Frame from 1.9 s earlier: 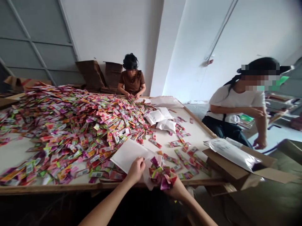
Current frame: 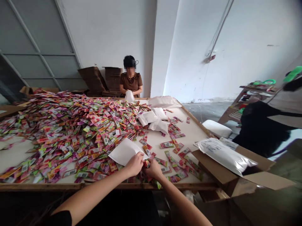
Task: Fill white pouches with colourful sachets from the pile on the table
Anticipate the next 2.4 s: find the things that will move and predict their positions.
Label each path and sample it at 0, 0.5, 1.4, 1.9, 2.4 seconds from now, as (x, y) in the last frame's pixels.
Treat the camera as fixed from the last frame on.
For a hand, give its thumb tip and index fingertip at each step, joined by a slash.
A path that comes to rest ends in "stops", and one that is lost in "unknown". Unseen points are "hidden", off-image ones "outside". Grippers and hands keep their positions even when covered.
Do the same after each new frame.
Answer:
white pouch: (126, 152) (130, 148) (128, 148) (142, 144) (142, 147)
bunch of colourful sachets: (146, 163) (146, 163) (139, 163) (143, 164) (148, 165)
left hand: (142, 159)/(145, 161) (144, 157)/(146, 158) (133, 160)/(135, 159) (141, 163)/(139, 159) (142, 164)/(145, 163)
right hand: (146, 168)/(146, 163) (142, 167)/(145, 156) (141, 167)/(142, 162) unknown

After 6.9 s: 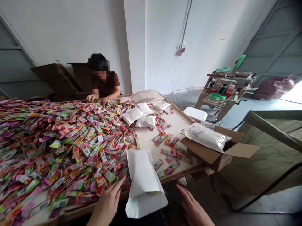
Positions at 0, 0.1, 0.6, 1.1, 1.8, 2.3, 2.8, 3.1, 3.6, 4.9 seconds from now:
white pouch: (144, 179) (144, 180) (142, 170) (140, 174) (154, 120) stops
left hand: (119, 193)/(127, 179) (123, 193)/(135, 181) (133, 175)/(132, 186) (130, 179)/(135, 175) (127, 182)/(129, 182) (101, 172)/(85, 171) unknown
right hand: (183, 204)/(176, 185) (175, 199)/(163, 184) (155, 175)/(159, 182) (148, 172)/(149, 180) (141, 172)/(140, 166) (140, 172)/(142, 159) (133, 166)/(133, 155) (130, 156)/(128, 154) (136, 168)/(134, 167) (126, 144)/(127, 144)

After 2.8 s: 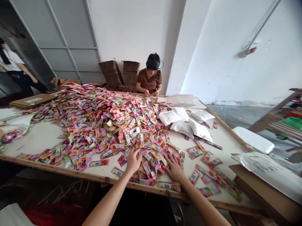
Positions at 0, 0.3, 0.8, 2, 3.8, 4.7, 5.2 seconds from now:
bunch of colourful sachets: hidden hidden hidden (165, 139) (172, 142) (176, 154) (170, 156)
bunch of colourful sachets: hidden hidden hidden (132, 136) (140, 140) (140, 137) (138, 141)
right hand: (164, 166)/(165, 156) (166, 156)/(164, 153) (169, 170)/(167, 168) (162, 143)/(162, 143) (171, 147)/(169, 145) (170, 156)/(171, 154) (164, 161)/(166, 157)

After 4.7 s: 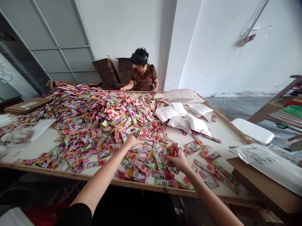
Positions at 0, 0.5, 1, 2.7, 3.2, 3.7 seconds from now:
bunch of colourful sachets: (172, 151) (167, 152) (173, 155) (186, 166) (181, 161) (190, 156)
bunch of colourful sachets: (135, 135) (134, 140) (137, 139) hidden hidden (132, 149)
right hand: (166, 153)/(167, 150) (161, 158)/(163, 153) (166, 154)/(167, 153) (167, 175)/(164, 154) (166, 168)/(163, 150) (175, 160)/(174, 153)

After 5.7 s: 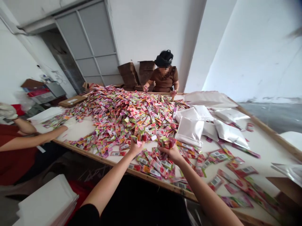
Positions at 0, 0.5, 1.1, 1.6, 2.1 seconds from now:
bunch of colourful sachets: (167, 144) (167, 146) (176, 149) (170, 156) (157, 166)
bunch of colourful sachets: (138, 139) (134, 138) (128, 136) (129, 145) (133, 150)
right hand: (159, 148)/(163, 148) (157, 153)/(158, 145) (170, 155)/(171, 151) (167, 162)/(168, 160) (161, 170)/(158, 162)

